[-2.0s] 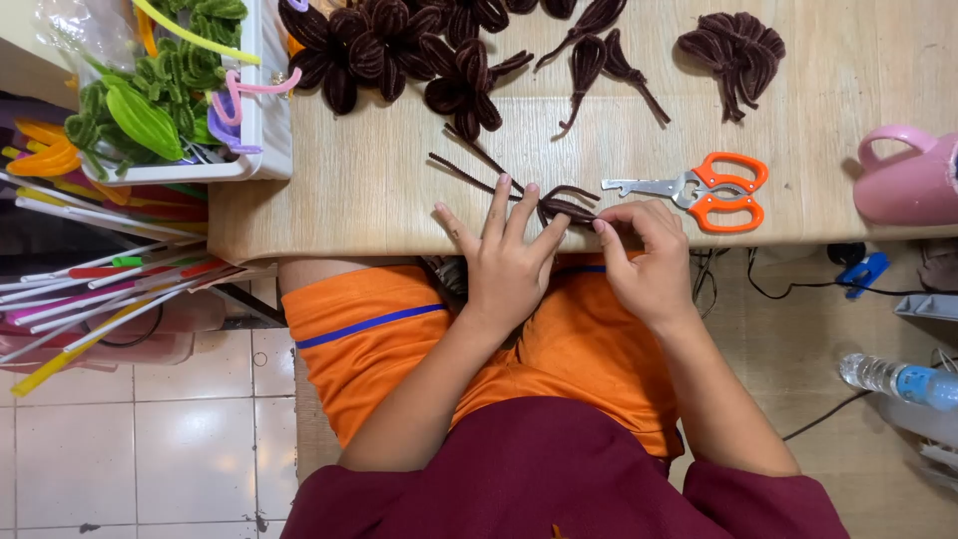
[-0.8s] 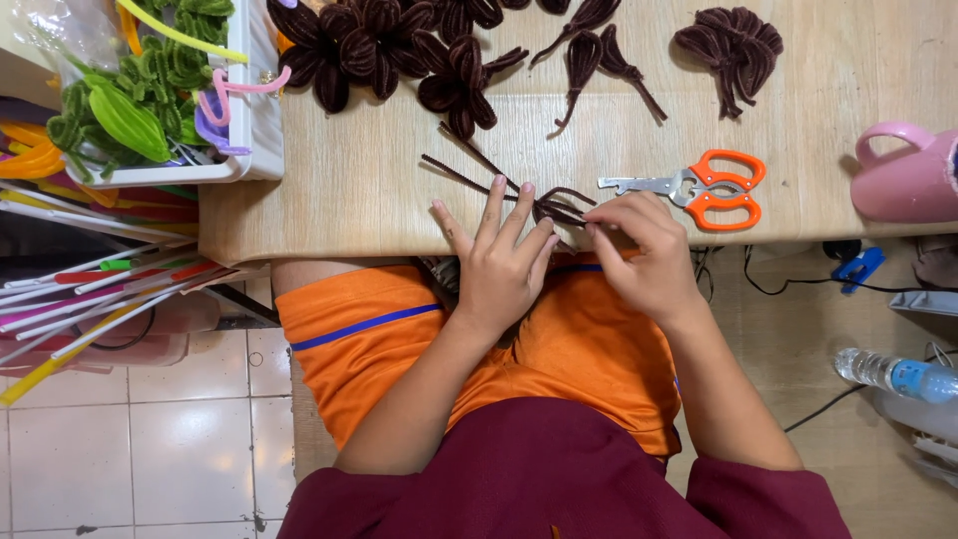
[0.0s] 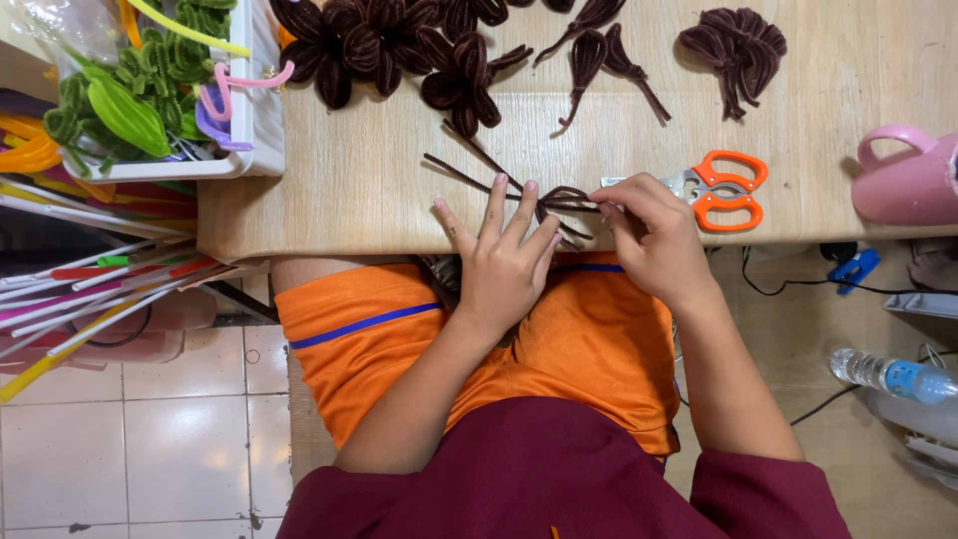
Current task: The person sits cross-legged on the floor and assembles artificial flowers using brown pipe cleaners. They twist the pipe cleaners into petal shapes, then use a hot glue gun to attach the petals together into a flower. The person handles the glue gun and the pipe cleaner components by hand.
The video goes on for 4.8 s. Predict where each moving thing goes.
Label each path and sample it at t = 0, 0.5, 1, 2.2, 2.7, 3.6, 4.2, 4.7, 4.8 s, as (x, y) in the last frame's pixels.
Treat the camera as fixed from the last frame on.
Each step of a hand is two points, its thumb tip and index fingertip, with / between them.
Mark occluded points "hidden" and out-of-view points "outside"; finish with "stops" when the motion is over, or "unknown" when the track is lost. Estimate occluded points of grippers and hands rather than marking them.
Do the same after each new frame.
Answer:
brown pipe cleaner petal: (560, 207) (567, 211) (571, 213) (547, 206) (535, 194) (550, 208) (568, 214) (567, 213) (559, 209)
left hand: (559, 234)/(557, 223) (558, 231)/(566, 206) (556, 232)/(563, 207) (540, 246)/(541, 180) (507, 247)/(510, 190) (532, 223)/(536, 221) (559, 221)/(562, 215) (555, 222)/(555, 213) (548, 220)/(552, 212)
right hand: (602, 205)/(591, 198) (595, 244)/(593, 226) (607, 213)/(599, 190) (549, 229)/(551, 184) (544, 207)/(542, 186) (558, 214)/(561, 197) (574, 221)/(567, 202) (545, 236)/(543, 167) (542, 235)/(541, 175)

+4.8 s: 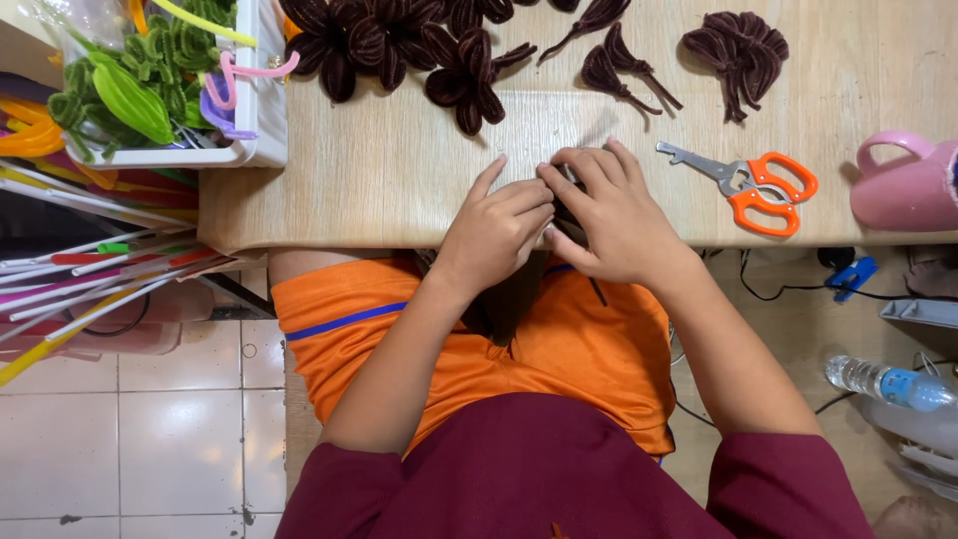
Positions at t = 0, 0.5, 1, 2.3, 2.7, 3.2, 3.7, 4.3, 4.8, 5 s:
brown pipe cleaner petal: (560, 207) (558, 196) (573, 206) (562, 196) (573, 197) (563, 194) (570, 199) (580, 232) (580, 220) (607, 281)
left hand: (549, 217)/(553, 210) (556, 217)/(550, 202) (567, 228)/(567, 177) (569, 257)/(576, 182) (563, 278)/(564, 179) (580, 271)/(585, 179) (572, 241)/(572, 181) (579, 231)/(585, 252) (568, 224)/(577, 239) (590, 280)/(597, 299)
right hand: (543, 232)/(543, 172) (571, 216)/(572, 176) (582, 215)/(578, 184) (590, 219)/(588, 189) (593, 213)/(589, 193) (594, 210)/(592, 207) (596, 206)/(597, 209) (599, 221)/(596, 230) (627, 222)/(617, 243) (616, 246)/(630, 250)

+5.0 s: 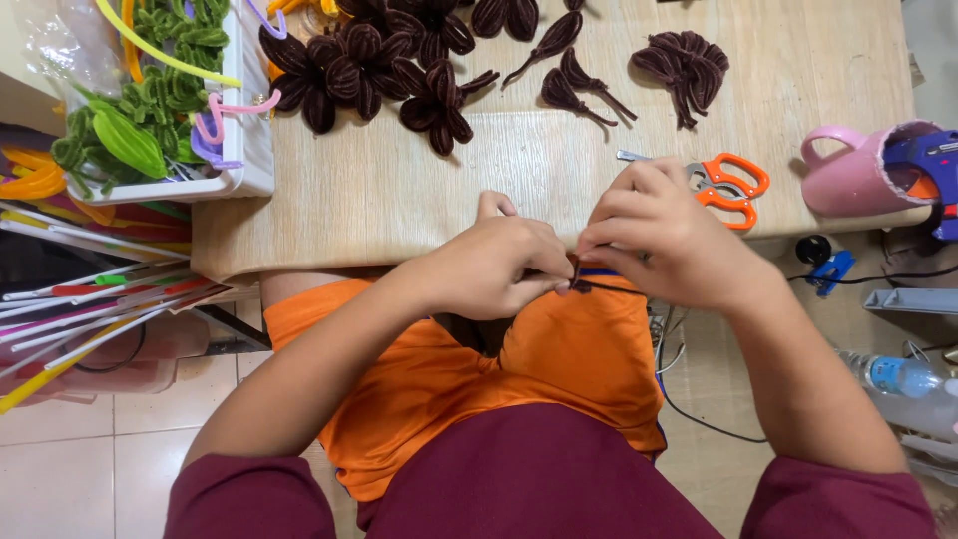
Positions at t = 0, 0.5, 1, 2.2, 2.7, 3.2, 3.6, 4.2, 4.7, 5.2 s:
brown pipe cleaner petal: (575, 275) (568, 286) (592, 328) (575, 211) (606, 269) (569, 338) (565, 334) (526, 241) (544, 276) (548, 260)
left hand: (560, 276)/(569, 295) (560, 295)/(583, 309) (582, 332)/(582, 351) (541, 230)/(550, 231) (576, 258)/(573, 277) (603, 354)/(605, 344) (603, 350)/(604, 344) (552, 252)/(565, 277) (551, 288)/(553, 316) (553, 269)/(562, 297)
right hand: (578, 242)/(591, 244) (582, 265)/(579, 274) (613, 301)/(591, 300) (571, 211)/(569, 233) (595, 267)/(596, 293) (606, 357)/(606, 386) (596, 349)/(604, 382) (548, 284)/(543, 291) (544, 277)/(525, 254) (553, 257)/(540, 232)

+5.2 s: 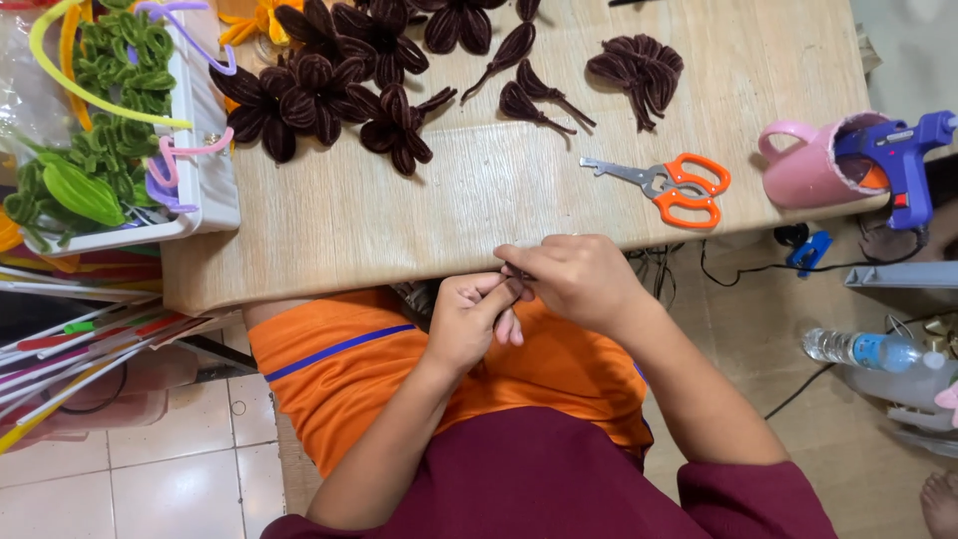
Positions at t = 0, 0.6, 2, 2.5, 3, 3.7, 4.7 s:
brown pipe cleaner petal: (515, 273) (497, 177) (472, 75) stops
bunch of brown petals: (636, 70) (636, 70) (653, 53) (523, 96) (478, 140) (459, 181) (365, 103)
blue hot glue gun: (897, 156) (897, 156) (897, 156) (897, 156) (897, 156) (897, 156) (942, 130)
brown pipe cleaner petal: (519, 103) (513, 104) (480, 52) stops
left hand: (520, 282)/(530, 309) (501, 186)/(511, 205) (644, 214)/(736, 183) (731, 244)/(744, 244) (472, 226)/(507, 269) (464, 182)/(457, 149) (436, 300)/(568, 262)
right hand: (520, 270)/(504, 247) (506, 134)/(513, 68) (641, 64)/(649, 41) (522, 125)/(515, 95) (497, 162)/(485, 152) (498, 217)/(477, 202) (823, 121)/(821, 105)

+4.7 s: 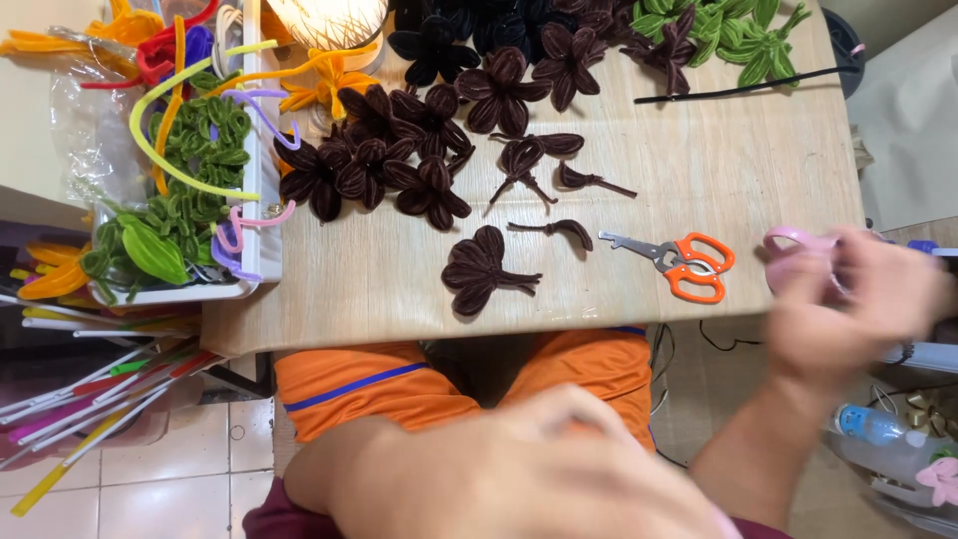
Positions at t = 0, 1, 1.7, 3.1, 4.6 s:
blue hot glue gun: (931, 255) (920, 235) (614, 294) (567, 282) (558, 285)
left hand: (552, 474)/(634, 413) (521, 336)/(522, 290) (489, 288)/(464, 236) (473, 263)/(467, 241) (467, 262)/(463, 240)
right hand: (830, 250)/(829, 235) (933, 288)/(922, 297) (603, 314)/(590, 304) (564, 290)/(543, 314) (555, 290)/(552, 317)

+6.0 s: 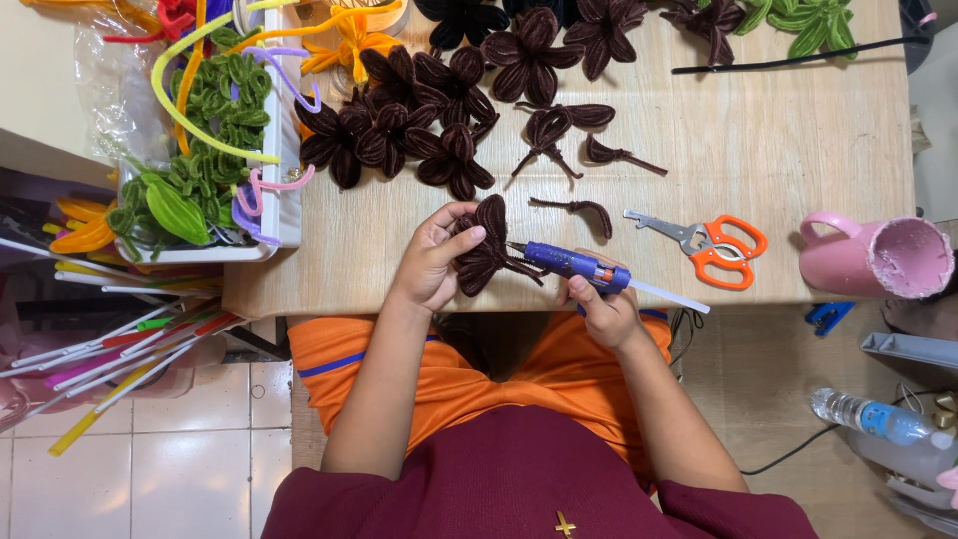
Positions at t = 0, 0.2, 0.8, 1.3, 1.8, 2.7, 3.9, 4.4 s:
blue hot glue gun: (576, 265) (576, 265) (580, 268) (948, 259) (925, 253) (911, 265) stops
brown pipe cleaner petal: (588, 213) (588, 213) (588, 213) (588, 213) (588, 213) (588, 213) (596, 227) (590, 233)
right hand: (567, 271)/(562, 297) (567, 272)/(561, 298) (573, 275)/(569, 293) (942, 257)/(924, 257) (895, 245)/(932, 257) (629, 187)/(638, 179) (598, 231)/(615, 202) (586, 236)/(598, 202)

